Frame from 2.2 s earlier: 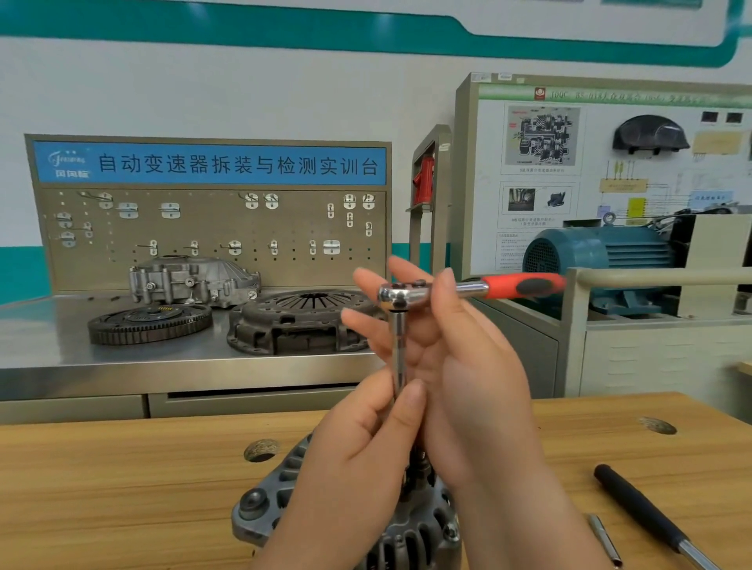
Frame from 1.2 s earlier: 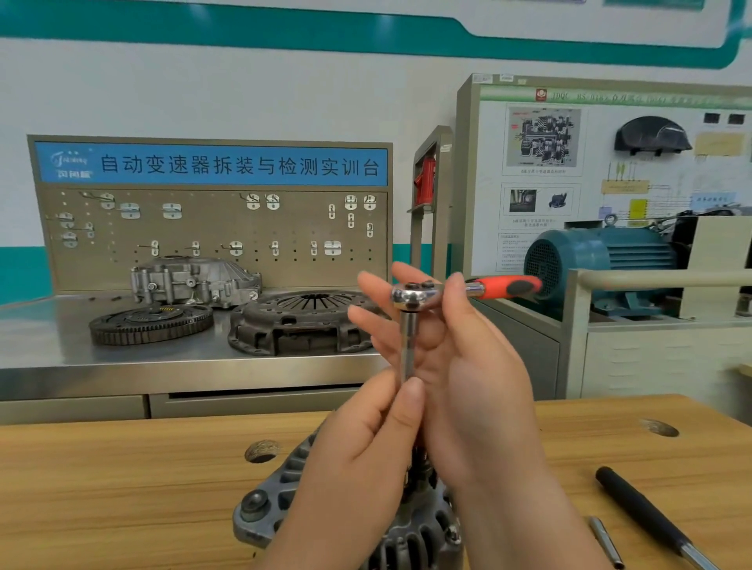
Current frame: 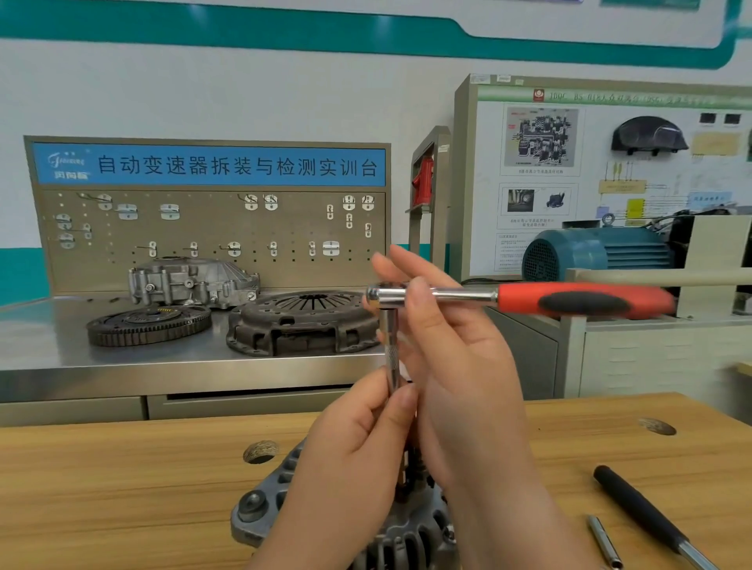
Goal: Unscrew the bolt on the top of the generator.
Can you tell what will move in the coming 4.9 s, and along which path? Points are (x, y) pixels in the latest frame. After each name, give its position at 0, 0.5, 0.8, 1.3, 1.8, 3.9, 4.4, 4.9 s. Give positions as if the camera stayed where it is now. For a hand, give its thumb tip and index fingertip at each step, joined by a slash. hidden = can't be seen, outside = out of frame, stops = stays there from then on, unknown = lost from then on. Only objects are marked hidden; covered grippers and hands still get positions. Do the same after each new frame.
red-handled ratchet wrench with extension: (482, 295) (481, 293) (476, 286) (467, 286) (473, 287) (471, 303) (459, 308) (490, 302)
left hand: (421, 383)/(449, 382) (423, 383)/(446, 383) (420, 394)/(452, 372) (421, 395)/(451, 377) (418, 393)/(436, 402) (420, 388)/(438, 389) stops
right hand: (400, 286)/(379, 256) (404, 282)/(379, 251) (426, 274)/(380, 259) (440, 273)/(372, 265) (434, 276)/(378, 264) (386, 288)/(374, 270) (378, 289)/(363, 265) (399, 311)/(365, 267)

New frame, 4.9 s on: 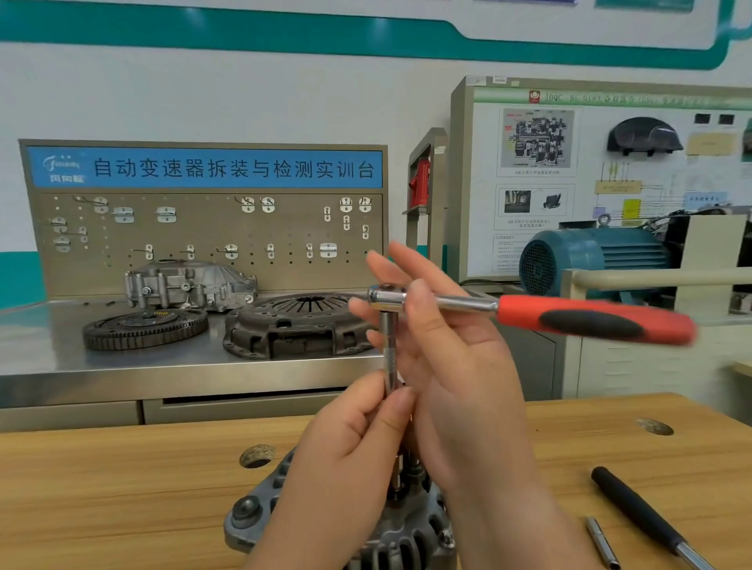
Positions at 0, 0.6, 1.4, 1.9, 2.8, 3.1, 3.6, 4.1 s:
red-handled ratchet wrench with extension: (482, 306) (461, 319) (400, 237) (398, 234) (402, 237) (422, 237) (434, 241) (476, 279)
thin metal bolt: hidden hidden (393, 498) (402, 492) (418, 477) outside outside outside
left hand: (415, 395)/(434, 390) (413, 400)/(444, 399) (338, 347)/(361, 382) (328, 341)/(352, 371) (340, 349)/(364, 377) (352, 350)/(381, 380) (356, 354)/(385, 389) (374, 366)/(408, 395)
right hand: (387, 316)/(356, 271) (371, 299)/(357, 250) (373, 325)/(361, 342) (379, 487)/(380, 482) (417, 439)/(413, 449) (505, 561)/(501, 566) outside (428, 263)/(376, 274)

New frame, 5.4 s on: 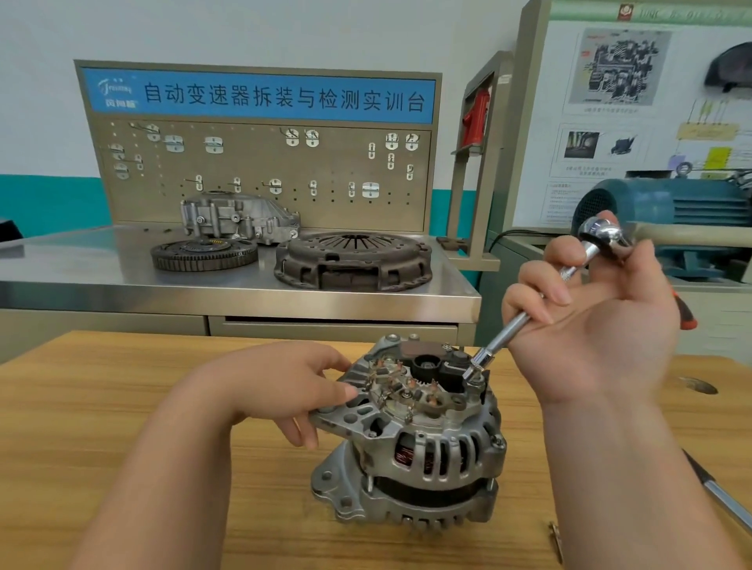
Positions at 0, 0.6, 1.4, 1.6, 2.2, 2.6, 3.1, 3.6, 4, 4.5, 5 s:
red-handled ratchet wrench with extension: (611, 241) (557, 261) (553, 241) (561, 238) (556, 238) (566, 241) (550, 246) (548, 247) (526, 259) stops
silver generator (alternator): (417, 437) (409, 436) (415, 448) (415, 452) (429, 458) stops
left hand: (356, 388)/(362, 367) (367, 436)/(391, 344) (373, 455)/(382, 376) (407, 406)/(388, 376) (471, 337)/(484, 356) (484, 326)/(497, 343) (485, 327)/(499, 342) (484, 326)/(496, 348) (493, 335)/(509, 347) (490, 336)/(502, 349) (486, 336)/(514, 354)
right hand: (628, 240)/(605, 227) (529, 228)/(492, 226) (507, 212)/(466, 221) (504, 214)/(462, 219) (522, 214)/(474, 205) (506, 215)/(481, 188) (485, 221)/(475, 186) (484, 224)/(468, 186) (478, 240)/(472, 186) (480, 230)/(479, 178) (466, 243)/(477, 180)

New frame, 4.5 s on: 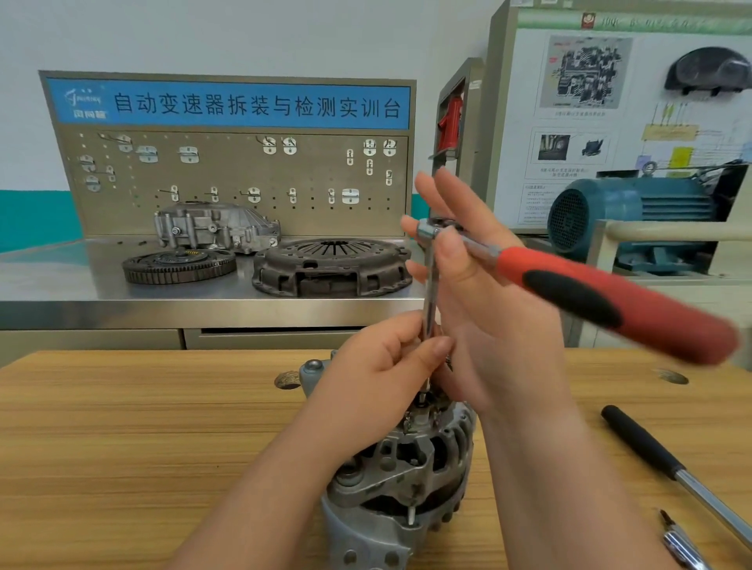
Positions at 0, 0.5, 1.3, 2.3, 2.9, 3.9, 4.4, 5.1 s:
red-handled ratchet wrench with extension: (489, 254) (484, 258) (522, 231) (510, 251) (516, 252) (527, 241) (518, 232) (513, 238)
left hand: (454, 337)/(468, 349) (451, 336)/(477, 354) (443, 327)/(459, 339) (449, 328)/(466, 336) (454, 335)/(472, 348) (450, 328)/(461, 343) (450, 321)/(457, 339) (433, 330)/(459, 326)
right hand: (432, 230)/(427, 177) (416, 243)/(424, 179) (468, 209)/(433, 190) (429, 222)/(425, 178) (440, 224)/(430, 182) (460, 211)/(427, 188) (480, 213)/(423, 196) (435, 222)/(422, 191)

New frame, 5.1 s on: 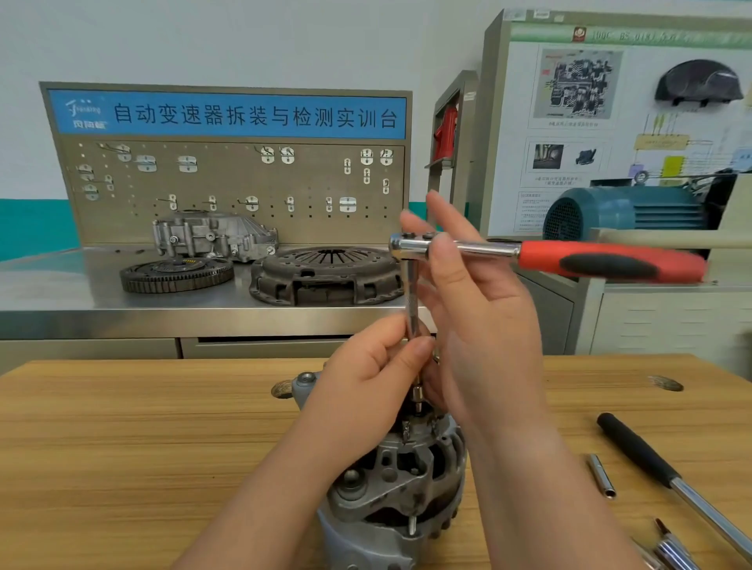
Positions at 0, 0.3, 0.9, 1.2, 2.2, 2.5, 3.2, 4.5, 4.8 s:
red-handled ratchet wrench with extension: (503, 250) (509, 245) (507, 245) (510, 251) (504, 250) (503, 262) (503, 241) (480, 263) (511, 239)
left hand: (427, 340)/(453, 336) (441, 339)/(454, 341) (445, 344)/(453, 342) (443, 344)/(448, 343) (437, 341)/(444, 341) (442, 344)/(442, 351) (440, 337)/(444, 346) (442, 341)/(446, 340) (439, 345)/(452, 344)
right hand: (427, 236)/(414, 206) (466, 229)/(425, 205) (463, 225)/(428, 205) (454, 228)/(420, 201) (444, 236)/(411, 203) (431, 236)/(426, 198) (458, 230)/(413, 212) (415, 243)/(417, 196) (458, 222)/(420, 209)

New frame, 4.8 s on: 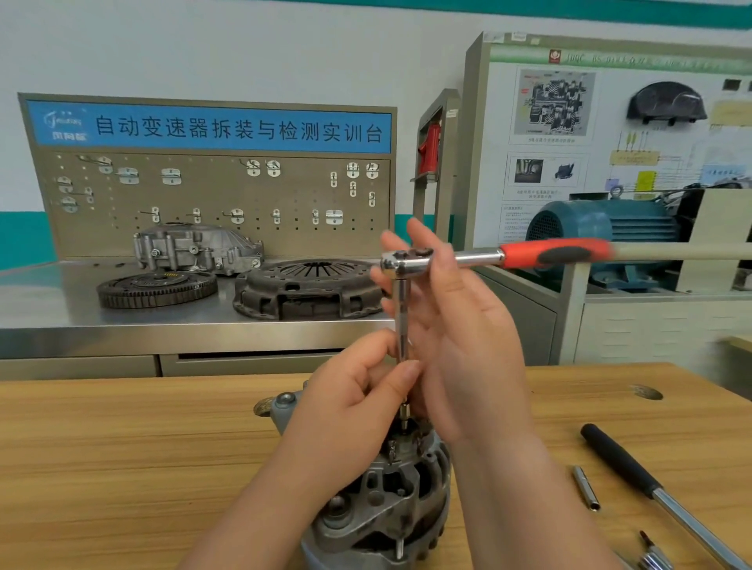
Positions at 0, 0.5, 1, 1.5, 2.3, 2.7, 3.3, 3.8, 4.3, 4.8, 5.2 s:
red-handled ratchet wrench with extension: (488, 256) (491, 270) (458, 279) (463, 282) (483, 255) (486, 257) (479, 254) (485, 258) (488, 258) (495, 271) (486, 256)
left hand: (420, 362)/(433, 361) (419, 356)/(427, 359) (416, 358)/(432, 353) (427, 354)/(421, 368) (419, 360)/(419, 378) (425, 363)/(422, 375) (426, 362)/(435, 364) (427, 363)/(436, 363) (428, 362)/(437, 363) (422, 358)/(413, 372) (427, 362)/(431, 369)
right hand: (435, 240)/(399, 227) (420, 246)/(405, 216) (396, 262)/(402, 213) (401, 255)/(399, 209) (455, 243)/(397, 231) (459, 247)/(397, 228) (441, 244)/(391, 228) (425, 246)/(387, 232) (418, 253)/(393, 226) (415, 250)/(401, 216) (440, 242)/(390, 234)

